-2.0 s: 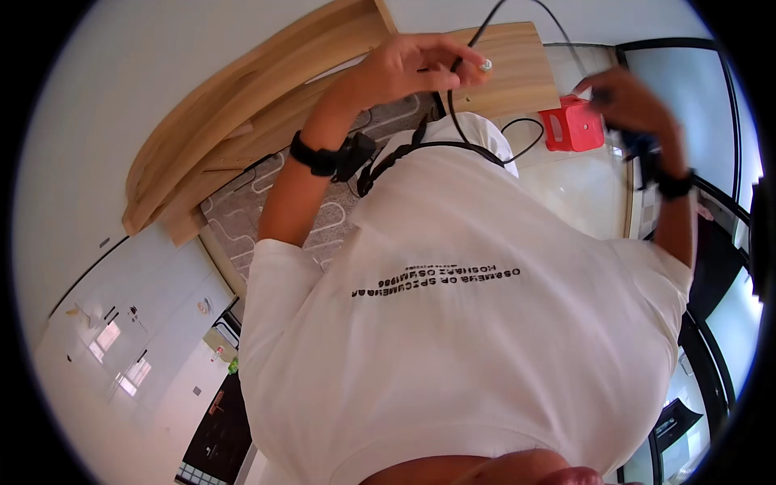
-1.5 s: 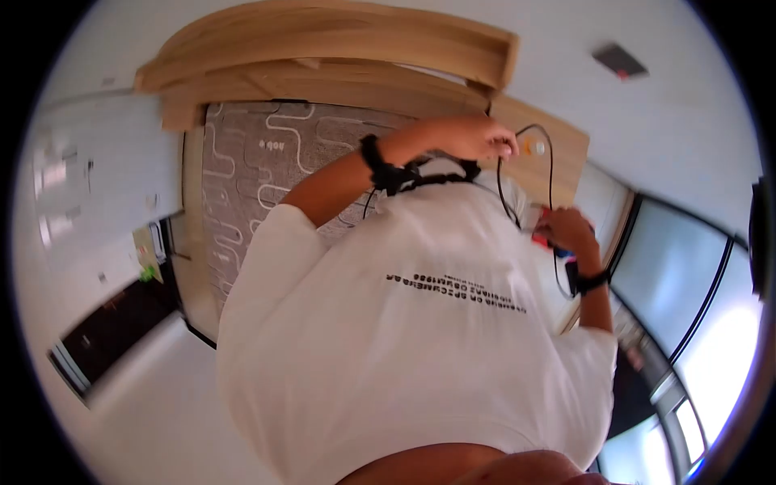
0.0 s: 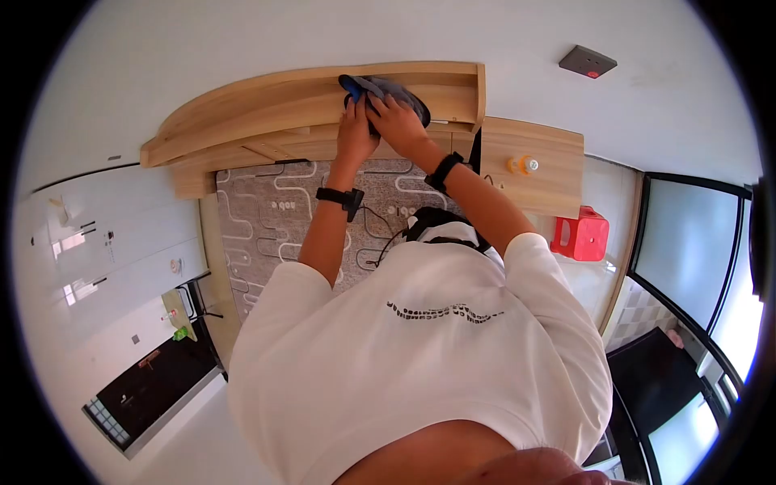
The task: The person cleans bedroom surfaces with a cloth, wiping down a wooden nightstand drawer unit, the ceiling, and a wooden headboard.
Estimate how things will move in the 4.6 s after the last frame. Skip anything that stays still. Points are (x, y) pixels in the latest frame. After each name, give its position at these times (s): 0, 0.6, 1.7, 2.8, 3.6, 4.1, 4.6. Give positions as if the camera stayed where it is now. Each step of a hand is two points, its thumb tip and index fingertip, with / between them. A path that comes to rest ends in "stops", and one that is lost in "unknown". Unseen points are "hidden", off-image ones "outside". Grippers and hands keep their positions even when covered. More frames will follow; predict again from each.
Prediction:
blue and gray cleaning cloth: (386, 97) (395, 88) (474, 380) outside outside outside outside
left hand: (378, 123)/(370, 94) (416, 124)/(382, 97) (477, 389)/(461, 378) (430, 482)/outside outside outside outside
right hand: (386, 123)/(373, 103) (408, 118)/(383, 97) (458, 394)/(447, 379) outside outside outside outside

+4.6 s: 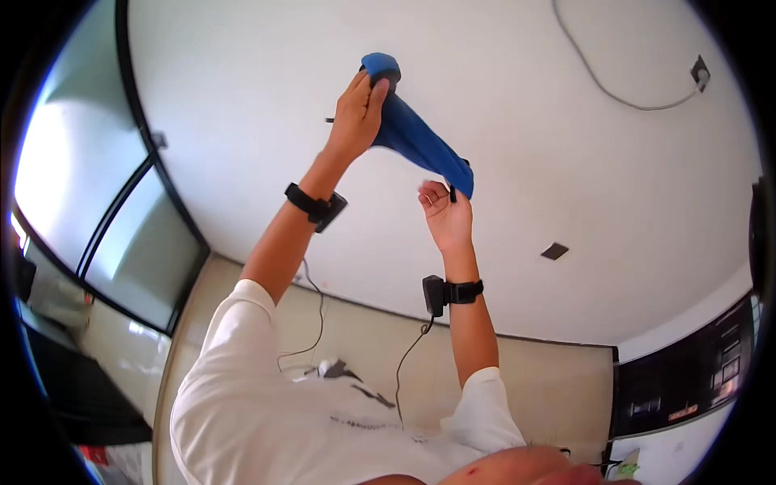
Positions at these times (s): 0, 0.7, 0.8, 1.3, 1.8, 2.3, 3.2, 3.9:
blue and gray cleaning cloth: (415, 133) (572, 164) (594, 185) (541, 154) (441, 146) (607, 202) (577, 217) (626, 257)
left hand: (386, 76)/(385, 75) (578, 175)/(579, 167) (593, 200)/(597, 190) (532, 176)/(523, 165) (425, 151)/(409, 146) (607, 214)/(612, 205) (568, 206)/(561, 188) (622, 269)/(628, 255)
right hand: (457, 168)/(433, 156) (567, 206)/(559, 193) (588, 210)/(587, 200) (537, 161)/(544, 144) (465, 176)/(469, 154) (599, 213)/(607, 205) (577, 225)/(579, 215) (636, 253)/(635, 255)

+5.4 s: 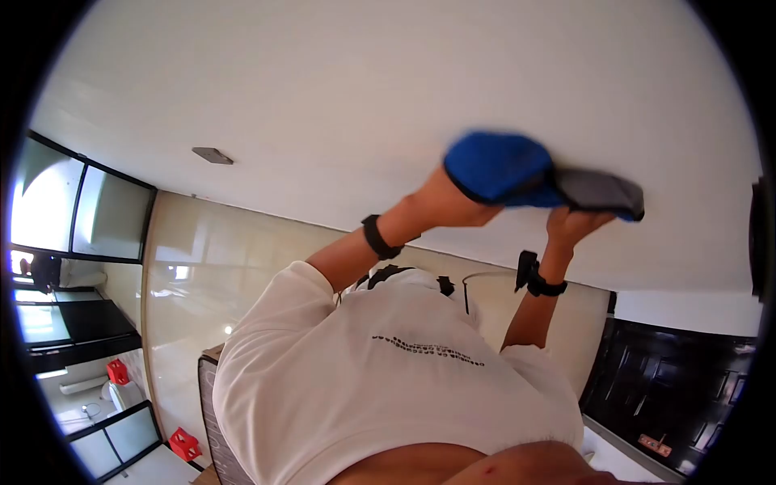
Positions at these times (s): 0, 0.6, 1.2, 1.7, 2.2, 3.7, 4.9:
blue and gray cleaning cloth: (540, 178) (424, 146) (520, 152) (574, 216) (610, 201) (598, 246) outside
left hand: (521, 199)/(543, 180) (397, 203)/(396, 179) (486, 214)/(502, 210) (508, 204)/(517, 209) (582, 217)/(589, 183) (568, 282)/(582, 245) outside
right hand: (567, 187)/(593, 176) (403, 179)/(399, 162) (507, 153)/(548, 131) (578, 199)/(636, 206) (662, 187)/(684, 197) (588, 263)/(611, 243) outside

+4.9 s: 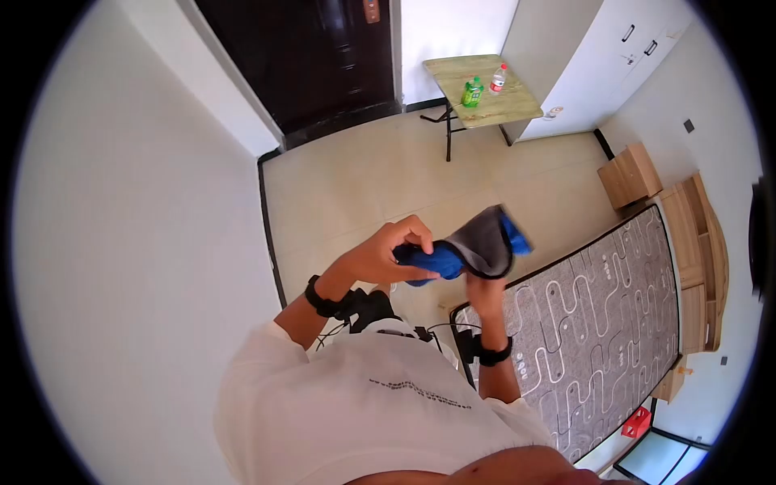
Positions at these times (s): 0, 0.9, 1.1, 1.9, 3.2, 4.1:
blue and gray cleaning cloth: (470, 246) (564, 95) (562, 62) (591, 27) (597, 36) (676, 130)
left hand: (435, 277)/(432, 244) (536, 68)/(540, 70) (554, 30)/(549, 21) (590, 24)/(581, 5) (604, 40)/(599, 25) (664, 121)/(666, 129)
right hand: (457, 260)/(466, 237) (542, 106)/(544, 100) (557, 95)/(557, 89) (605, 41)/(607, 41) (589, 40)/(591, 37) (679, 128)/(686, 133)

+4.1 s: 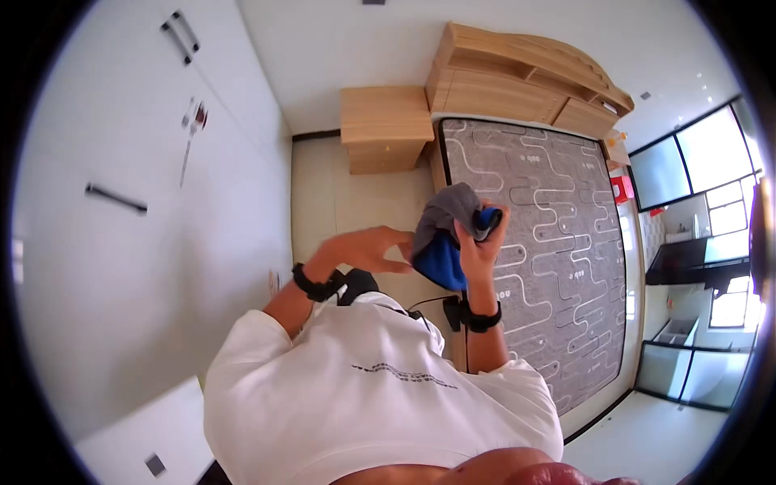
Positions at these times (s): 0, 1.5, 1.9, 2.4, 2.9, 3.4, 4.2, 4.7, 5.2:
blue and gray cleaning cloth: (451, 234) (453, 41) (446, 34) (462, 30) (509, 49) (544, 64) (531, 60) (481, 50) (464, 36)
left hand: (413, 273)/(422, 242) (451, 45)/(453, 41) (447, 29)/(444, 37) (454, 36)/(457, 34) (466, 41)/(461, 42) (464, 41)/(462, 39) (466, 39)/(463, 38) (459, 44)/(459, 44) (473, 32)/(475, 33)
right hand: (454, 219)/(482, 204) (450, 51)/(457, 40) (441, 40)/(448, 39) (459, 39)/(463, 37) (511, 50)/(516, 53) (543, 66)/(546, 69) (524, 55)/(529, 59) (478, 50)/(483, 52) (457, 53)/(462, 47)

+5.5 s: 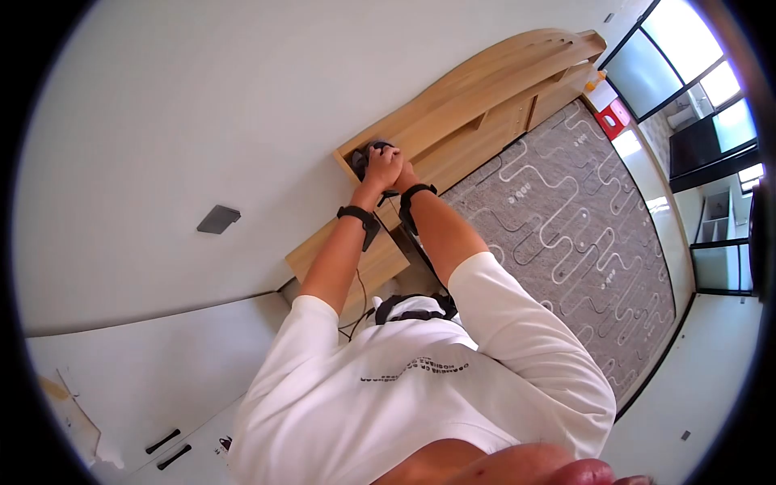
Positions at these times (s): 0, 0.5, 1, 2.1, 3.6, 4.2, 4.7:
blue and gray cleaning cloth: (370, 156) (415, 136) (445, 128) (524, 74) (402, 157) (469, 164) (445, 180)
left hand: (399, 155)/(398, 152) (443, 128)/(447, 128) (449, 117)/(449, 116) (446, 130)/(459, 109) (411, 179)/(404, 158) (457, 183)/(452, 166) (452, 198)/(452, 187)
right hand: (378, 180)/(376, 157) (421, 153)/(429, 138) (438, 135)/(442, 127) (517, 69)/(522, 65) (406, 172)/(404, 167) (467, 168)/(465, 162) (444, 181)/(445, 175)

